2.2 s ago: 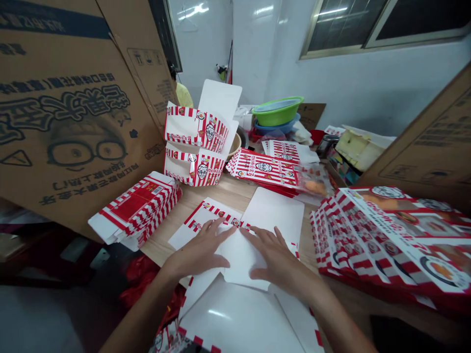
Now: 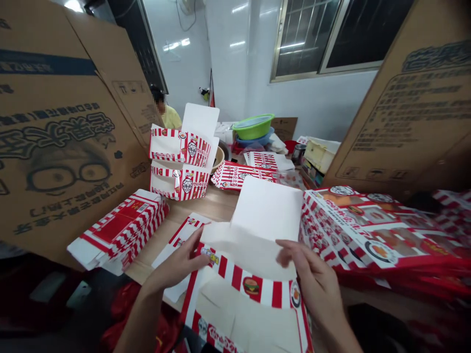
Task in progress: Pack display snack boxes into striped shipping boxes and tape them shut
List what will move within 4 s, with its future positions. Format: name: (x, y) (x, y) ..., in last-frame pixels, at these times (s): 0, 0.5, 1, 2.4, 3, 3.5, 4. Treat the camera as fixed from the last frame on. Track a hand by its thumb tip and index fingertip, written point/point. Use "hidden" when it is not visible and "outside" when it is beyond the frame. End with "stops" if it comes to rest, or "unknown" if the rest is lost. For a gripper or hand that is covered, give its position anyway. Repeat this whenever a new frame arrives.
red-and-white striped shipping box: (250, 279) (208, 221) (237, 161) (230, 157) stops
red-and-white striped shipping box: (180, 245) (180, 245) (180, 245) (221, 254) (240, 275) (233, 298) (237, 289)
left hand: (208, 257)/(213, 230) (168, 199)/(170, 200) (222, 174)/(219, 170) outside/(222, 320) (249, 265)/(230, 260) (258, 292)/(247, 291) (244, 276)/(239, 266)
right hand: (294, 249)/(280, 247) (315, 245)/(310, 232) (264, 282)/(270, 262) (269, 209)/(265, 217) unknown

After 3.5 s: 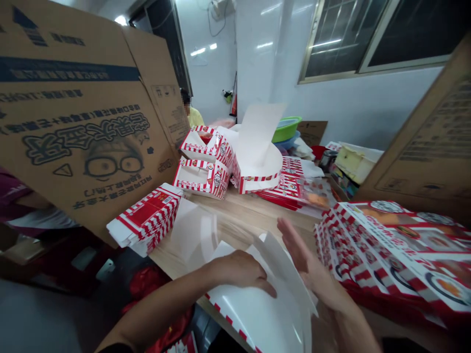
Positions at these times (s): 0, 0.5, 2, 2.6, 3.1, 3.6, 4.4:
red-and-white striped shipping box: (254, 294) (257, 287) (258, 280) (260, 288) (258, 279) (256, 272) (268, 256)
left hand: (278, 295)/(265, 293) (263, 277)/(258, 267) (231, 244)/(235, 224) (220, 237)/(227, 236) unknown
right hand: (300, 276)/(284, 223) (269, 256)/(294, 221) (274, 267)/(251, 246) (298, 242)/(293, 229) unknown

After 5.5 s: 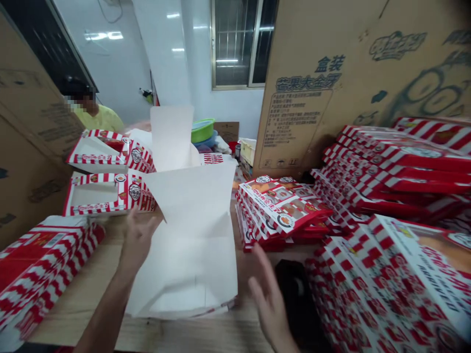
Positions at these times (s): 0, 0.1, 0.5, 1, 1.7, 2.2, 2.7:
bunch of display snack boxes: (280, 204) (280, 204) (284, 206) (283, 208) (275, 208) (274, 227) (185, 233)
left hand: (156, 217)/(140, 206) (149, 222)/(134, 206) (268, 211)/(269, 218) (263, 200)/(264, 211) (256, 190)/(259, 201) (229, 319)/(202, 215) unknown
right hand: (253, 275)/(257, 248) (271, 259)/(282, 240) (302, 210)/(313, 212) (295, 225)/(299, 225) (323, 213)/(284, 210) unknown

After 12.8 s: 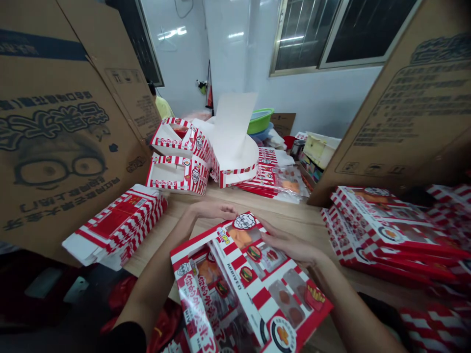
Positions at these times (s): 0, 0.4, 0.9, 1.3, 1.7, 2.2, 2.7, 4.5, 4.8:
red-and-white striped shipping box: (232, 294) (231, 290) (234, 292) (235, 294) (238, 296) (241, 302) (237, 299) (264, 240) (259, 236)
bunch of display snack boxes: (272, 275) (266, 270) (262, 275) (260, 278) (263, 275) (263, 277) (260, 275) (257, 229) (257, 229)
left hand: (240, 219)/(236, 220) (179, 209)/(190, 214) unknown
right hand: (257, 231)/(250, 213) (261, 232)/(250, 247) unknown

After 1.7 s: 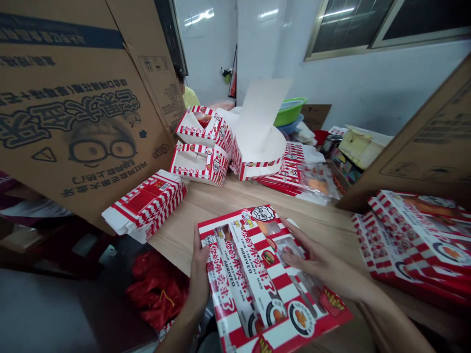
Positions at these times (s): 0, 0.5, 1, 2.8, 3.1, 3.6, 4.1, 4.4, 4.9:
red-and-white striped shipping box: (254, 284) (258, 291) (255, 287) (285, 236) (281, 231) (274, 233) (282, 249) (279, 254) (283, 251)
bunch of display snack boxes: (283, 270) (283, 272) (280, 269) (280, 223) (280, 223) hidden hidden hidden hidden
left hand: (209, 243)/(204, 225) (225, 227)/(232, 223) (225, 266)/(228, 272) outside (229, 225)/(227, 216) (244, 213)/(246, 207) (249, 209)/(257, 210) (293, 229)/(297, 217) (242, 233)/(242, 215)
right hand: (284, 250)/(284, 218) (287, 242)/(283, 216) (283, 239)/(277, 217) (267, 296)/(258, 243) (289, 253)/(285, 232) (302, 245)/(298, 231) (311, 244)/(311, 221) (312, 250)/(307, 233) (336, 302)/(319, 272)

